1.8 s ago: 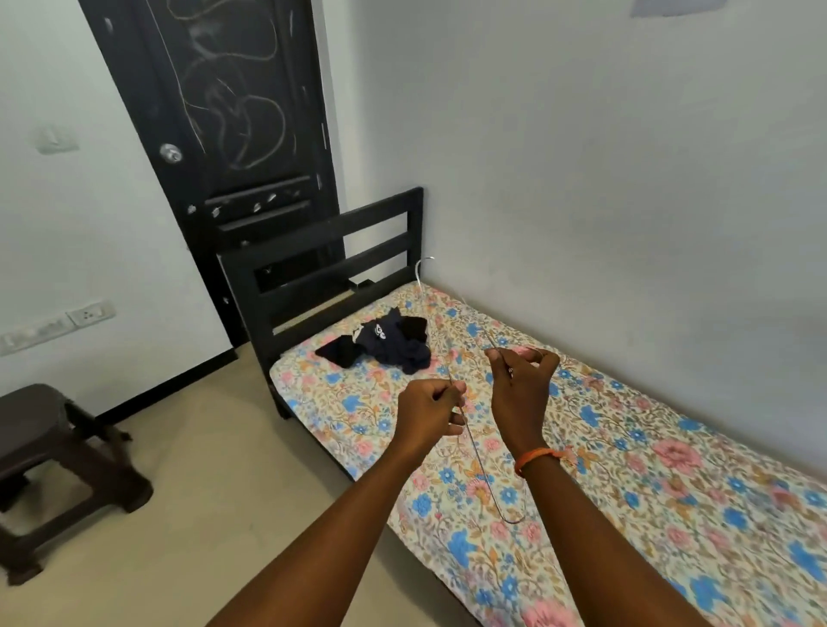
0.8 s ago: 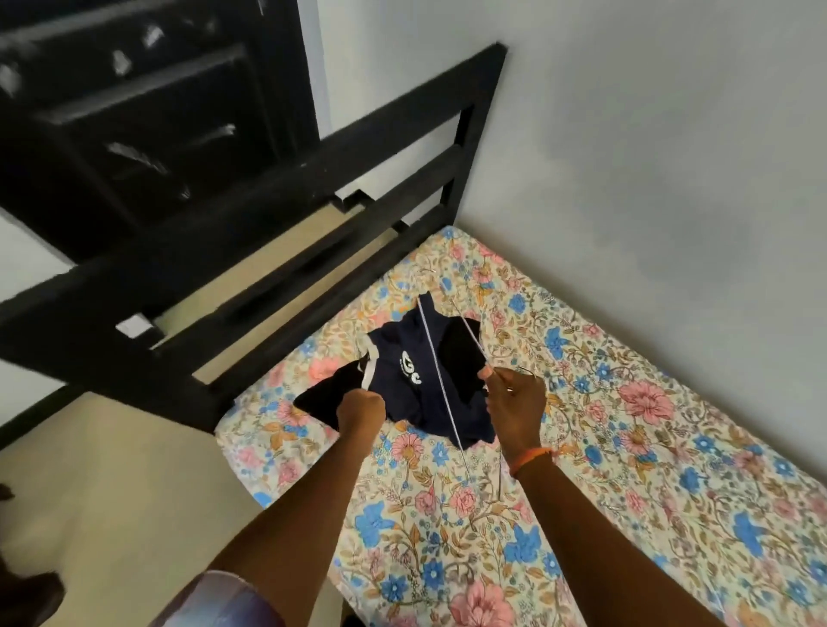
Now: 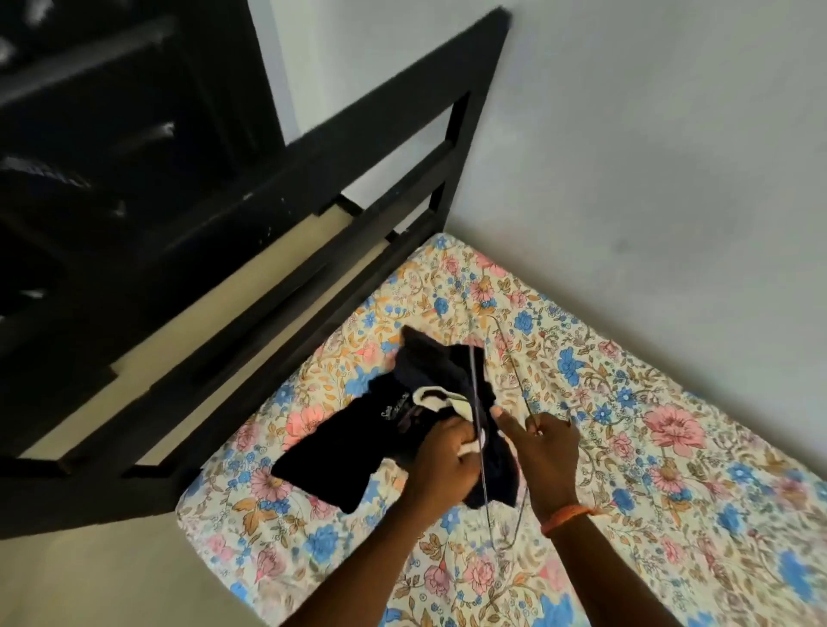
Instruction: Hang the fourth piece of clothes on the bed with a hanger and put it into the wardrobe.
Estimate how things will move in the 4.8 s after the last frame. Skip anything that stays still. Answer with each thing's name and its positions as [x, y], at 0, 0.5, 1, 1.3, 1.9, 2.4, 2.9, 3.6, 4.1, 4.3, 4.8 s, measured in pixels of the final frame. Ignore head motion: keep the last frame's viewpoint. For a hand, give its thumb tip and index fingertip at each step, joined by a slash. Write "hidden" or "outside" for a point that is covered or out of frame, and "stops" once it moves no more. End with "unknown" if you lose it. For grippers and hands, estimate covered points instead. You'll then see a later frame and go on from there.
metal wire hanger: [504, 427] outside hidden hidden hidden hidden hidden hidden hidden hidden hidden
navy T-shirt with white collar: [452, 414] outside outside outside outside outside outside outside outside outside outside
left hand: [472, 452]/[475, 451] outside outside unknown
right hand: [495, 406]/[532, 445] outside unknown

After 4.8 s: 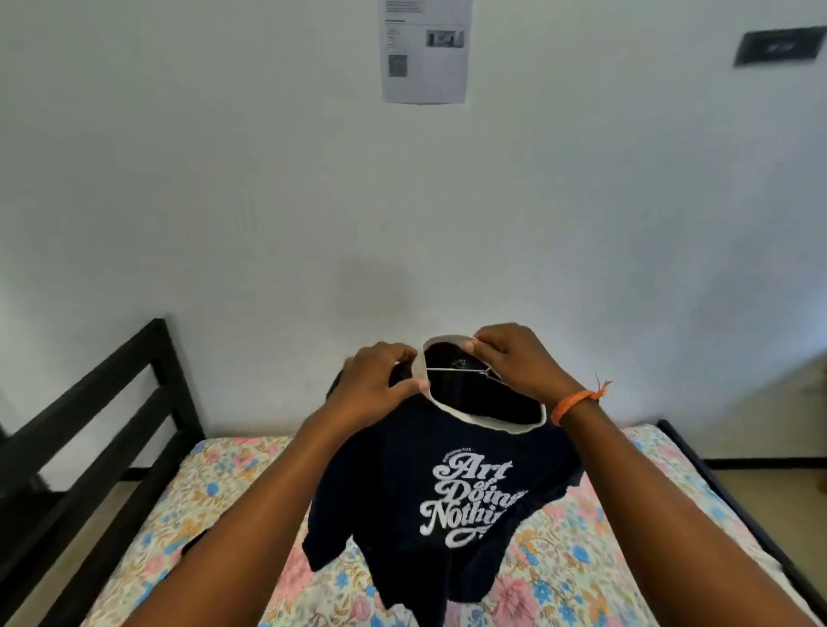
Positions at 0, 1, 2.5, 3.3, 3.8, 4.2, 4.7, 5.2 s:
metal wire hanger: [473, 378] outside hidden hidden hidden hidden hidden hidden
navy T-shirt with white collar: [452, 485] outside hidden hidden hidden hidden hidden hidden
left hand: [424, 379]/[418, 359] outside unknown
right hand: [464, 342]/[484, 365] outside unknown

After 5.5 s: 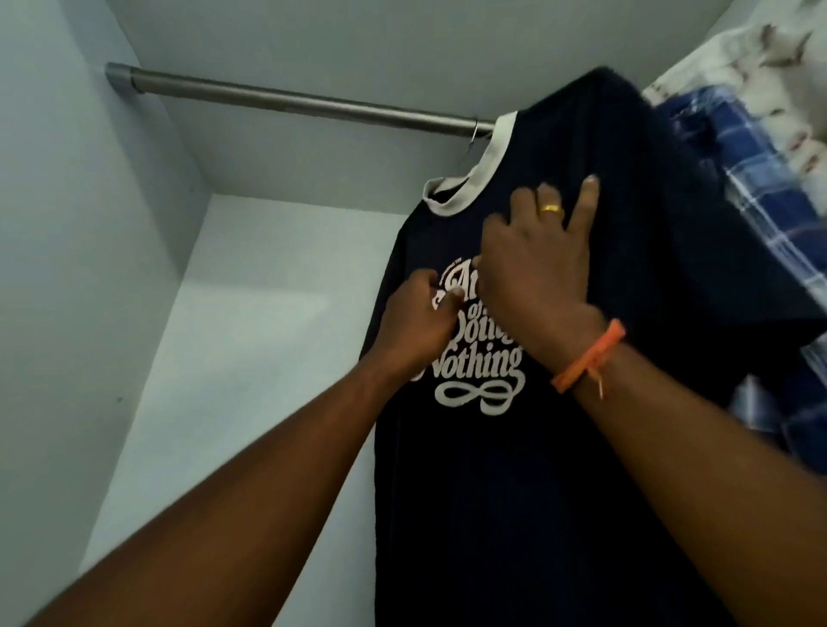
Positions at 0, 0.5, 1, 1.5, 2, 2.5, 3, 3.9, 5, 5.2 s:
left hand: [461, 284]/[445, 274] outside unknown
right hand: [483, 259]/[499, 238] outside unknown

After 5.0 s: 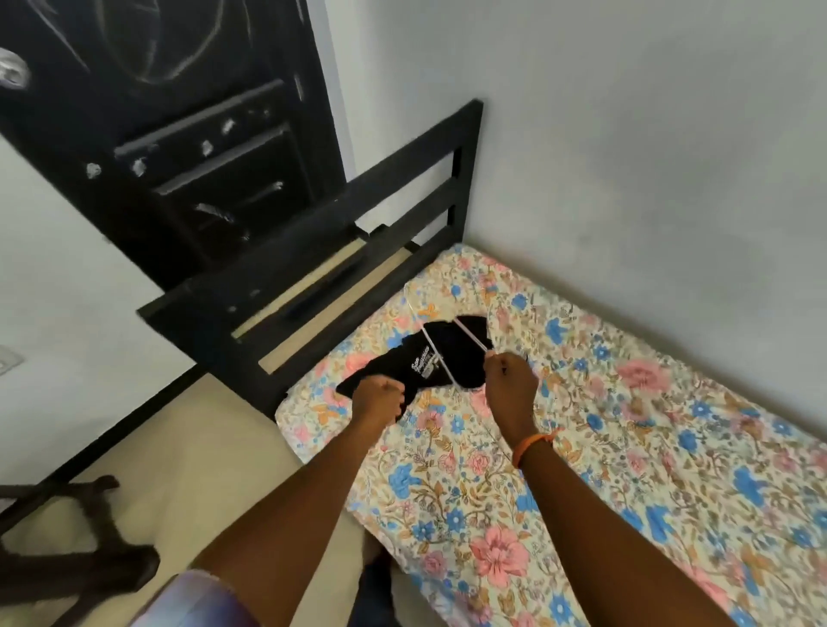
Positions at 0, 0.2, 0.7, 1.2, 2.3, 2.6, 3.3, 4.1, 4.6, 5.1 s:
metal wire hanger: [472, 375] [455, 342] [444, 353] [464, 327] [643, 261] [700, 249] [696, 222] outside [638, 214] [639, 245]
black San Francisco T-shirt: [420, 361] [420, 361] [424, 371] [440, 343] [548, 379] [526, 362] [564, 361] [539, 358] [560, 320] [553, 336]
left hand: [393, 391]/[402, 394] [387, 352]/[392, 359] [399, 353]/[385, 353] [430, 326]/[432, 325] [588, 293]/[616, 279] [570, 262]/[592, 249] [585, 233]/[537, 248] [608, 265]/[579, 273] [602, 11]/[591, 117] [560, 148]/[557, 139]
right hand: [492, 356]/[493, 384] [473, 329]/[468, 345] [457, 350]/[453, 360] [467, 321]/[475, 332] [632, 297]/[687, 291] [654, 280]/[731, 263] [688, 250]/[744, 245] outside [692, 199]/[676, 260] [681, 238]/[686, 294]

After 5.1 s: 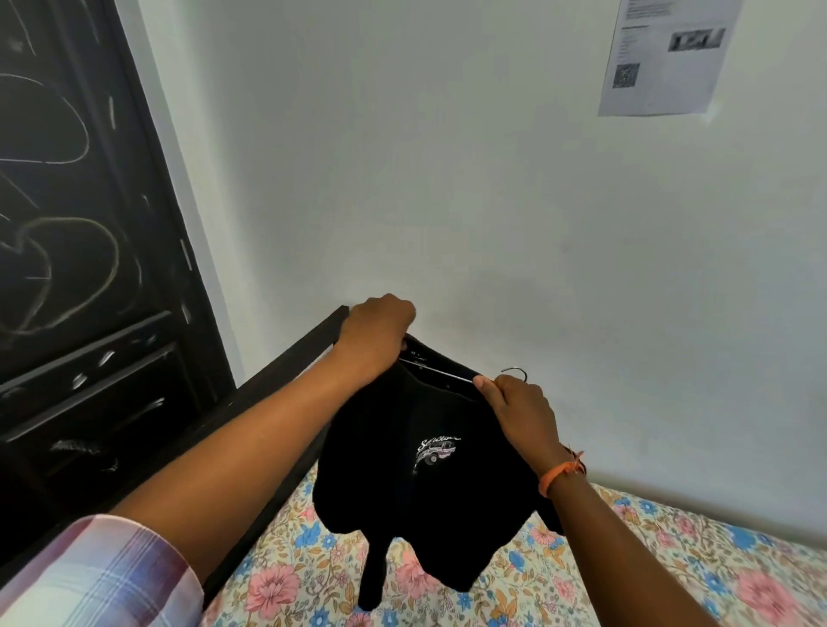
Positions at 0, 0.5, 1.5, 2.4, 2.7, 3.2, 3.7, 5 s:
metal wire hanger: [459, 385] [459, 377] [479, 406] [538, 408] [558, 418] [547, 434] [610, 462] hidden
black San Francisco T-shirt: [429, 465] [465, 490] [482, 507] [545, 518] [542, 515] [528, 533] [625, 580] hidden
left hand: [393, 338]/[389, 334] [443, 345]/[448, 345] [445, 370]/[459, 370] [435, 393]/[426, 365] [431, 364]/[434, 374] [443, 379]/[415, 382] [564, 437]/[573, 435] unknown
right hand: [479, 376]/[497, 409] [450, 383]/[449, 389] [480, 365]/[467, 372] [562, 361]/[543, 351] [586, 384]/[564, 371] [551, 404]/[535, 390] [616, 413]/[582, 392] unknown

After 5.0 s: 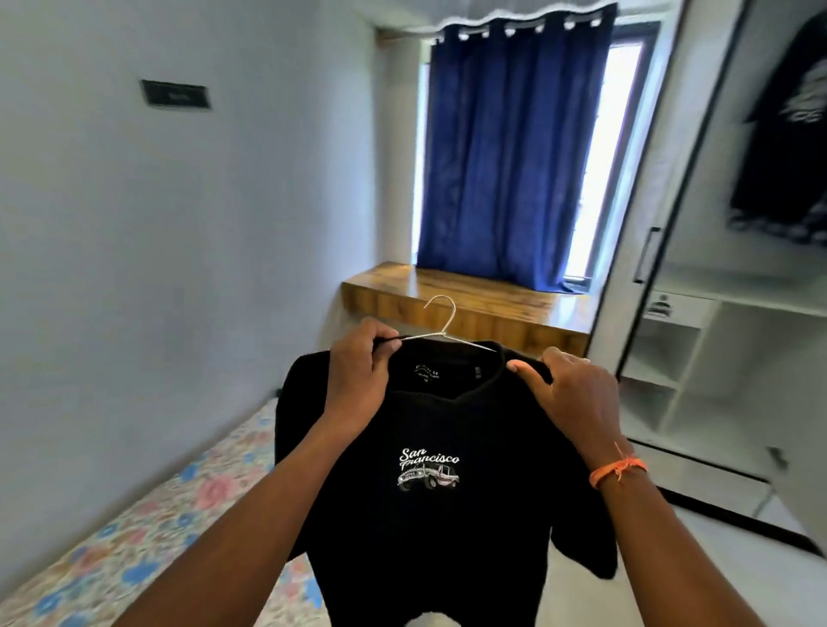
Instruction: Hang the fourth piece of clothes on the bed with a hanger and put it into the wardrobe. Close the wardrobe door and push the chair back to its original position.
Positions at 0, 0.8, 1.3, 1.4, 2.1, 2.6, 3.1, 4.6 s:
metal wire hanger: [442, 344] [809, 267] outside outside outside [811, 65] [824, 23] [819, 68]
black San Francisco T-shirt: [437, 478] [783, 369] outside outside [822, 175] [802, 133] [809, 98] [804, 125]
left hand: [395, 344]/[394, 340] [715, 289]/[717, 288] [785, 248]/[781, 248] [794, 240]/[791, 240] [814, 134]/[808, 125] [797, 86]/[793, 75] [808, 52]/[806, 43] [750, 178]/[750, 172]
right hand: [513, 365]/[549, 382] outside outside outside outside outside outside [758, 179]/[772, 170]

